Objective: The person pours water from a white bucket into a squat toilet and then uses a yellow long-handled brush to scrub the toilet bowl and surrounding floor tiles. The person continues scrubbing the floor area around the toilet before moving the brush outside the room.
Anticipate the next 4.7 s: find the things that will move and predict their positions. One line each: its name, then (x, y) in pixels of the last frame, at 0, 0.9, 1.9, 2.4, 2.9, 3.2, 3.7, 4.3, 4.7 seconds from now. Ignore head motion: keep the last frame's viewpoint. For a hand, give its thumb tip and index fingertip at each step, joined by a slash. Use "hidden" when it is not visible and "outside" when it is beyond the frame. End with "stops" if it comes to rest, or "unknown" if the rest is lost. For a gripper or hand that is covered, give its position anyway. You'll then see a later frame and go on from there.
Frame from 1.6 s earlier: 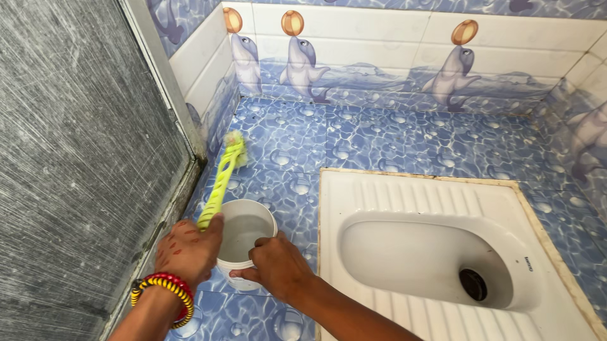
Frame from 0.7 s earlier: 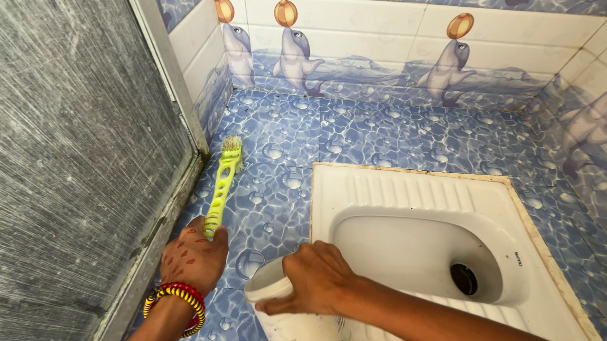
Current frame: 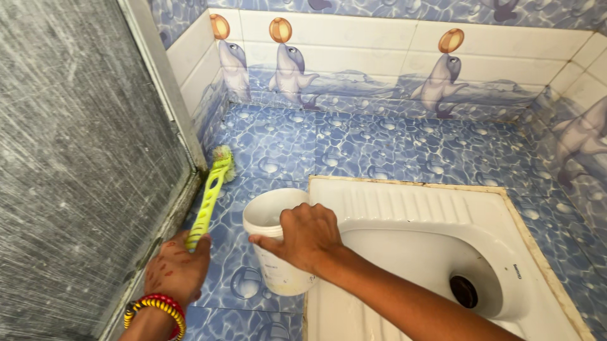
yellow long-handled brush: (211, 196) (202, 199) (211, 196) (210, 193) (214, 182) (254, 193) (290, 215) (373, 210) (346, 201)
white plastic bucket: (278, 242) outside (263, 314) (252, 264) (213, 244) stops
left hand: (208, 238)/(198, 247) (200, 235)/(193, 252) (209, 233)/(201, 245) (208, 225)/(203, 243) (214, 217)/(205, 233) (252, 225)/(248, 239) (305, 277)/(293, 280) (359, 277)/(363, 265) (348, 299)/(343, 278)
right hand: (252, 245)/(296, 236) outside/(295, 329) (239, 280)/(247, 275) (249, 214)/(274, 235) (230, 281)/(224, 248) (254, 214)/(240, 221) (285, 246)/(282, 242) (361, 236)/(370, 222) (344, 233)/(348, 218)

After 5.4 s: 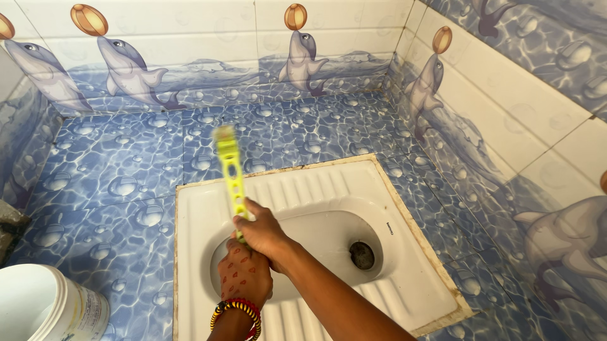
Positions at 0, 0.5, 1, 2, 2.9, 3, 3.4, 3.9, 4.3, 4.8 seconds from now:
yellow long-handled brush: (234, 185) (317, 183) (373, 228) (380, 240) (385, 318) (411, 325) (358, 302) (318, 293) (258, 289) (338, 266)
left hand: (259, 269)/(251, 253) (291, 267)/(293, 252) (321, 310)/(331, 291) (337, 317)/(349, 299) outside outside outside outside outside/(228, 334) (332, 320)/(323, 315)
right hand: (238, 220)/(245, 201) (302, 213)/(305, 203) (349, 252)/(352, 243) (356, 253)/(348, 260) (353, 319)/(343, 324) (376, 327)/(366, 329) (322, 313)/(324, 320) (297, 301)/(295, 310) (237, 319)/(242, 302) (324, 290)/(324, 283)

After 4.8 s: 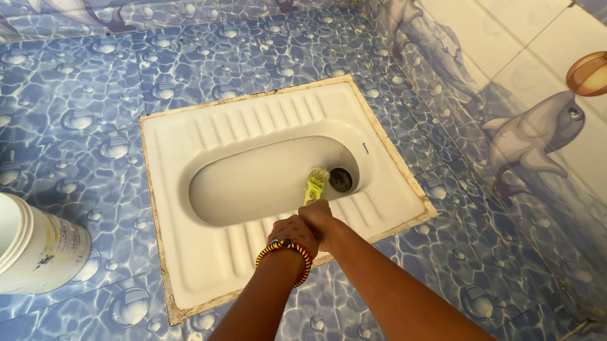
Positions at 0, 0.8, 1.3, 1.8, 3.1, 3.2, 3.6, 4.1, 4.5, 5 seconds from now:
yellow long-handled brush: (313, 194) (259, 208) (299, 199) (231, 213) (241, 219) (246, 216) (315, 192) (245, 208) (284, 204) (301, 186)
left hand: (308, 240)/(300, 237) (239, 270)/(231, 255) (288, 248)/(277, 239) (220, 264)/(209, 254) (277, 292)/(261, 277) (285, 288)/(269, 275) (303, 235)/(296, 232) (200, 251)/(173, 231) (250, 244)/(230, 207) (266, 242)/(261, 218)
right hand: (300, 217)/(301, 212) (238, 223)/(244, 212) (285, 215)/(294, 207) (210, 233)/(217, 224) (239, 249)/(247, 227) (248, 248)/(255, 228) (300, 212)/(307, 201) (190, 198)/(193, 212) (252, 199)/(234, 209) (267, 198)/(294, 189)

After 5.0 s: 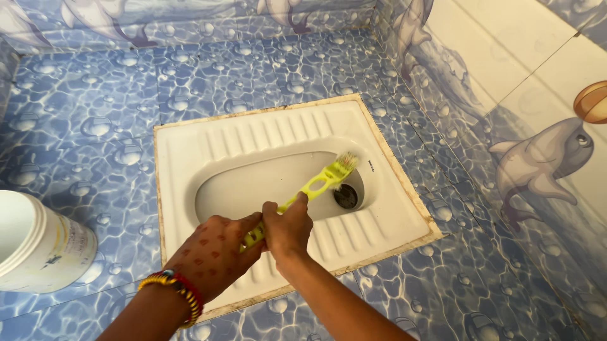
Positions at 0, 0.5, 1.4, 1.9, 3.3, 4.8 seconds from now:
yellow long-handled brush: (303, 195) (341, 232) (326, 210) (262, 202) (250, 215) (307, 192)
left hand: (266, 248)/(263, 224) (283, 277)/(291, 250) (291, 248)/(283, 235) (224, 237)/(203, 222) (205, 245)/(197, 234) (277, 237)/(278, 226)
right hand: (270, 206)/(297, 198) (304, 233)/(338, 227) (294, 221)/(317, 214) (230, 200)/(236, 205) (221, 221)/(245, 223) (287, 205)/(292, 201)

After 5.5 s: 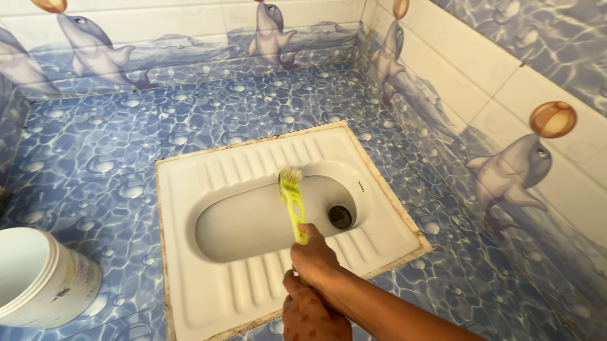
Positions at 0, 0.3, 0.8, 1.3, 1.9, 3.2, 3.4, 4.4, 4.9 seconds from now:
yellow long-handled brush: (297, 216) (387, 202) (409, 227) (379, 179) (410, 254) (445, 269) (431, 239) (435, 236) (414, 206)
left hand: (334, 289)/(315, 264) (382, 296)/(365, 261) (367, 318)/(354, 302) (363, 253)/(345, 248) outside/(341, 324) (379, 334)/(366, 307) (374, 320)/(360, 296) (374, 303)/(364, 288) (359, 284)/(349, 265)
right hand: (299, 249)/(302, 228) (371, 222)/(384, 210) (385, 243)/(401, 234) (359, 202)/(367, 196) (380, 280)/(391, 272) (412, 283)/(429, 278) (395, 259)/(412, 255) (405, 244)/(426, 239) (381, 227)/(394, 222)

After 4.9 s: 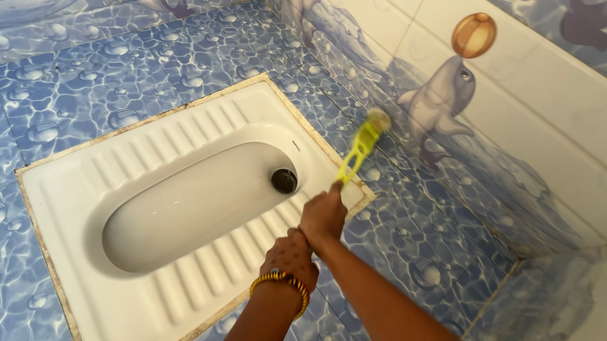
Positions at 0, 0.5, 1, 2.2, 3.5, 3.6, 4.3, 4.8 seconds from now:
yellow long-handled brush: (352, 164) (335, 135) (390, 214) (325, 124) (239, 131) (254, 127) (120, 155) (234, 106)
left hand: (309, 261)/(296, 243) (312, 225)/(303, 204) (324, 297)/(319, 267) (307, 193)/(302, 188) (255, 210)/(247, 205) (266, 204)/(257, 200) (201, 204)/(201, 209) (248, 166)/(241, 161)
right hand: (322, 194)/(335, 184) (316, 160)/(330, 151) (357, 233)/(372, 225) (309, 139)/(318, 132) (231, 151)/(234, 145) (249, 151)/(256, 140) (143, 189)/(147, 163) (226, 135)/(240, 117)

